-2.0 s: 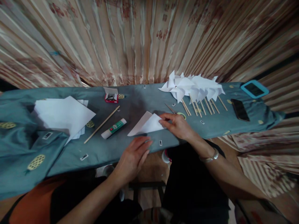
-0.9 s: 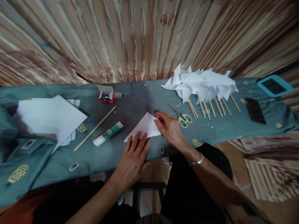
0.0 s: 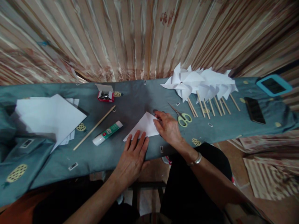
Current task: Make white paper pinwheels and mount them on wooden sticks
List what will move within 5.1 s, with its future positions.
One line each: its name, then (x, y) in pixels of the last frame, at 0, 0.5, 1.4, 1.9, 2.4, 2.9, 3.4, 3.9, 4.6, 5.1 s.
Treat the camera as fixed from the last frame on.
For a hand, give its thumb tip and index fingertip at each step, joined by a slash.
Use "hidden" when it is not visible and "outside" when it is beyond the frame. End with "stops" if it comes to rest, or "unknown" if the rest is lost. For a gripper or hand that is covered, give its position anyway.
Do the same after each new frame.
white paper square: (145, 126) (147, 126) (148, 126) (149, 126) (150, 126) (150, 127) (151, 119) (143, 123) (152, 126) (153, 134)
left hand: (148, 158)/(149, 139) (148, 157)/(149, 139) (143, 158)/(147, 141) (132, 163)/(134, 145) (141, 156)/(138, 136) (144, 147)/(141, 128) (149, 147)/(159, 137) (143, 142)/(148, 140) (145, 143)/(152, 139) (143, 147)/(151, 146)
right hand: (155, 120)/(153, 113) (148, 133)/(152, 116) (172, 129)/(176, 116) (179, 128)/(179, 116) (161, 129)/(164, 122) (169, 125)/(169, 125) (162, 140)/(158, 139) (163, 136)/(154, 130) (173, 129)/(162, 123) (170, 138)/(161, 135)

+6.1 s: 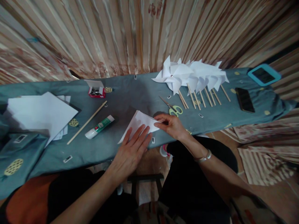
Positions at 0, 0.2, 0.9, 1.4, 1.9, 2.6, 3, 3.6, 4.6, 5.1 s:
white paper square: (139, 124) (139, 124) (140, 123) (140, 123) (141, 122) (141, 123) (141, 123) (142, 123) (140, 126) (138, 131)
left hand: (143, 146)/(150, 135) (146, 145)/(148, 130) (149, 144)/(146, 127) (149, 144)/(146, 127) (149, 145)/(146, 127) (150, 146)/(146, 127) (150, 147)/(147, 127) (143, 148)/(143, 131) (121, 157)/(117, 137) (123, 144)/(118, 127)
right hand: (154, 125)/(153, 120) (154, 124)/(153, 119) (154, 121)/(153, 116) (154, 121)/(153, 115) (147, 128)/(150, 115) (156, 126)/(159, 111) (167, 123)/(169, 109) (158, 125)/(162, 110) (162, 121)/(161, 110) (151, 124)/(149, 124)

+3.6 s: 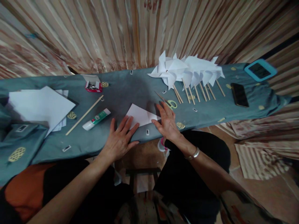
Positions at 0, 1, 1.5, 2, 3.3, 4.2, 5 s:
white paper square: (137, 116) (135, 119) (132, 123) (125, 111) (119, 94) (129, 106) (107, 82)
green-handled scissors: (167, 102) (167, 102) (167, 102) (167, 102) (165, 102) (146, 118) (142, 115)
left hand: (138, 140)/(139, 124) (116, 147)/(113, 129) (118, 135)/(114, 120) (112, 119)/(115, 116) (106, 100)/(105, 99) (118, 104)/(120, 103) (95, 92)/(92, 90)
right hand: (153, 119)/(156, 105) (156, 115)/(156, 104) (145, 118)/(144, 117) (146, 110)/(146, 111) (168, 107)/(168, 104) (150, 125)/(149, 118) (145, 124)/(136, 118)

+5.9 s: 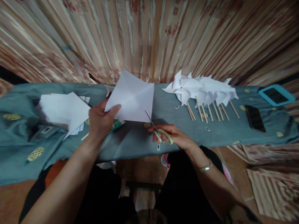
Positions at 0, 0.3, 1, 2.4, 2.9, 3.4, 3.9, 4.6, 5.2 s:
white paper square: (133, 97) (133, 97) (133, 97) (132, 98) (136, 102) (137, 103) (137, 103) (137, 102) (139, 104)
left hand: (121, 106)/(118, 102) (121, 106)/(119, 104) (120, 106)/(118, 104) (120, 107)/(118, 105) (125, 110)/(123, 109) (126, 110)/(124, 110) (126, 110)/(124, 111) (127, 111)/(125, 111) (128, 112)/(126, 112)
right hand: (159, 138)/(149, 132) (159, 139)/(148, 132) (157, 139)/(148, 133) (155, 138)/(149, 133) (155, 136)/(149, 133) (155, 136)/(151, 135) (155, 137)/(150, 135) (155, 137)/(151, 135) (155, 137)/(155, 138)

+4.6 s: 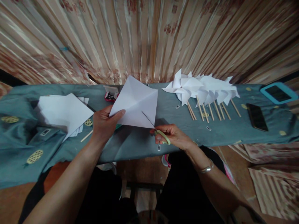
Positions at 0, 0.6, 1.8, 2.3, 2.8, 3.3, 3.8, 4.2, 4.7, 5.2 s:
white paper square: (136, 103) (139, 105) (137, 103) (140, 106) (141, 107) (141, 107) (140, 107) (140, 107) (140, 107) (134, 102)

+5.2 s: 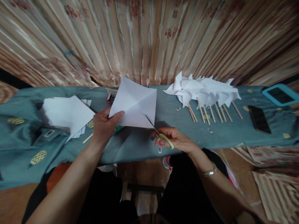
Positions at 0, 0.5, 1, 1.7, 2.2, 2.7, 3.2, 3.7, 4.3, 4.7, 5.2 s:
white paper square: (135, 104) (136, 107) (151, 131) (152, 113) (144, 114) (143, 116) (146, 114) (152, 120) stops
green-handled scissors: (158, 133) (181, 115) (175, 115) (174, 112) (164, 115) (163, 116) (168, 116) (166, 119) (163, 121) stops
left hand: (124, 113)/(123, 112) (126, 114)/(123, 111) (140, 130)/(139, 124) (130, 115)/(133, 111) (145, 124)/(145, 121) (136, 120)/(136, 118) (137, 121)/(136, 120) (140, 129)/(147, 126) (140, 132)/(148, 127) (140, 133)/(147, 130) (139, 134)/(143, 133)
right hand: (157, 143)/(153, 138) (179, 121)/(171, 117) (168, 127)/(168, 115) (163, 120)/(167, 113) (156, 121)/(160, 113) (155, 123)/(159, 114) (160, 121)/(163, 113) (165, 126)/(163, 117) (164, 127)/(161, 119) stops

